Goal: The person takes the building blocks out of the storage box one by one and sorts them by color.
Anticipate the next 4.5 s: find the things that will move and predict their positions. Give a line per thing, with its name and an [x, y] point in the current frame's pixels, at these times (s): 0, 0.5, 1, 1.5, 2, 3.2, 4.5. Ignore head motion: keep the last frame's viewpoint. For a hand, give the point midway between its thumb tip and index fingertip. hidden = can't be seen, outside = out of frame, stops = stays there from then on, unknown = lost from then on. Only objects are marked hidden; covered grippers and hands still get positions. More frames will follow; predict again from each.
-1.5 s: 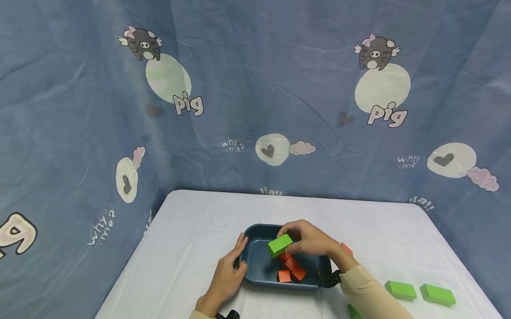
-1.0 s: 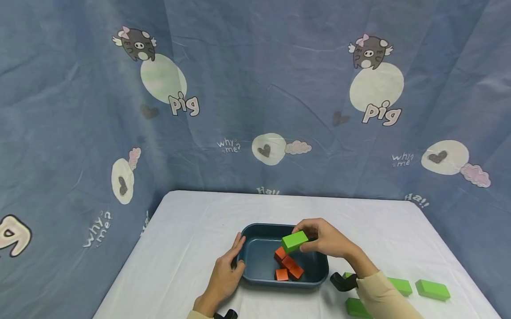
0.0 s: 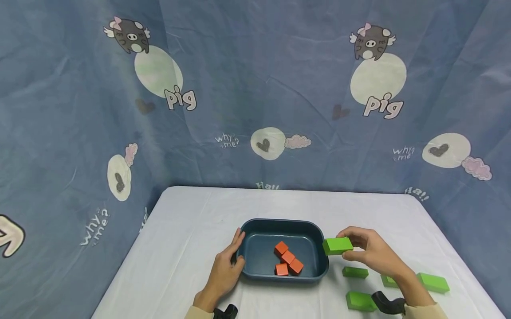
green rectangular block: [338, 245] [366, 254] [395, 267] [405, 288] [410, 304] [397, 302] [397, 302]
right hand: [330, 246] [356, 255] [385, 269] [393, 289] [396, 304] [402, 294] [349, 239]

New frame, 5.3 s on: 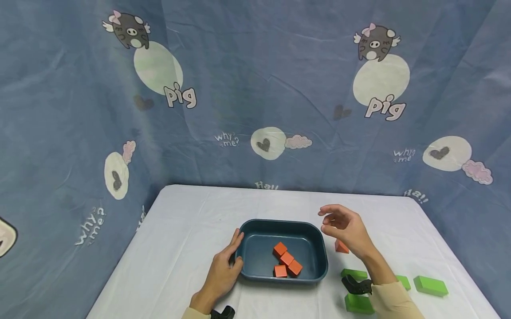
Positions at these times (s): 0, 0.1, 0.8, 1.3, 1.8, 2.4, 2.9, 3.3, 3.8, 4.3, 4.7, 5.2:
orange cube: [280, 249] [280, 249] [280, 249] [280, 249] [280, 249] [280, 249] [280, 249] [280, 250] [281, 250] [277, 241] [278, 234] [294, 220]
right hand: [313, 218] [309, 216] [286, 209] [274, 215] [268, 225] [265, 237] [270, 245] [273, 250] [272, 254] [268, 243] [268, 236] [283, 221]

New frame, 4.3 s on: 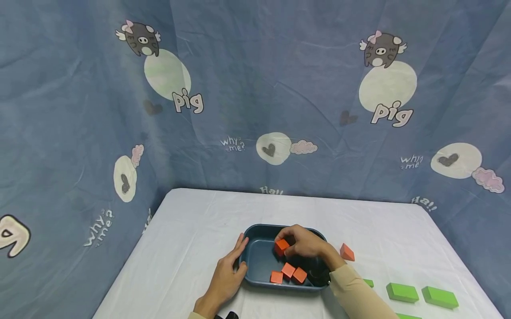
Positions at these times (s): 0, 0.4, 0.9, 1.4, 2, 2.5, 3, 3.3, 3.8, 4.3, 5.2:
orange cube: [282, 246] [283, 239] [299, 225] [330, 220] [362, 228] [374, 238] [374, 247] [375, 250] [374, 252] [371, 254] [371, 254]
right hand: [273, 248] [273, 241] [288, 226] [318, 221] [348, 227] [359, 238] [360, 248] [361, 252] [361, 254] [357, 246] [329, 222]

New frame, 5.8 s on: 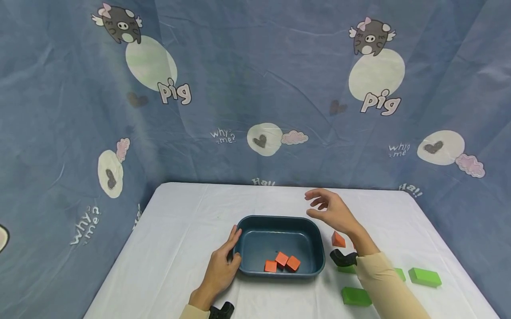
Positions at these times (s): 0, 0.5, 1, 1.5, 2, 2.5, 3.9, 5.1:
orange cube: [282, 259] [282, 259] [282, 259] [282, 259] [282, 259] [281, 259] [275, 243] [322, 218]
right hand: [298, 204] [284, 207] [272, 214] [266, 233] [267, 250] [269, 258] [269, 247] [311, 221]

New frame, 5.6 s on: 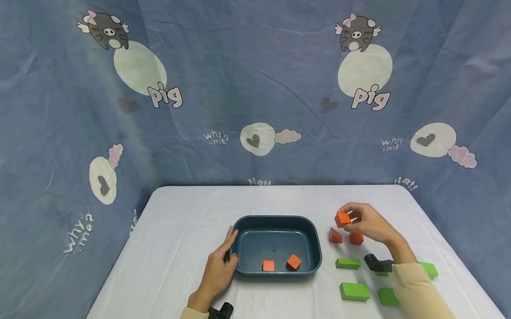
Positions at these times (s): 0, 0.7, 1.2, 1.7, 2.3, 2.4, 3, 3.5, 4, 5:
orange cube: [343, 219] [373, 229] [378, 236] [377, 237] stops
right hand: [331, 221] [360, 230] [366, 237] [365, 240] [366, 240] [366, 239] [365, 230] [349, 217] [324, 210] [289, 213]

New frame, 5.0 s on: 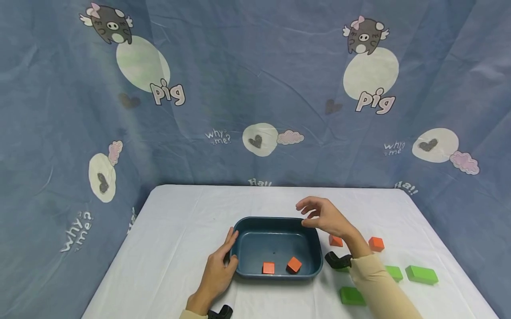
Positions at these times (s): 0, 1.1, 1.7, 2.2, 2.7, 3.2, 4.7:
orange cube: [294, 265] [294, 265] [294, 265] [293, 266] [292, 266] [284, 260] [277, 246]
right hand: [291, 215] [270, 231] [277, 261] [281, 266] [282, 266] [277, 261] [270, 248]

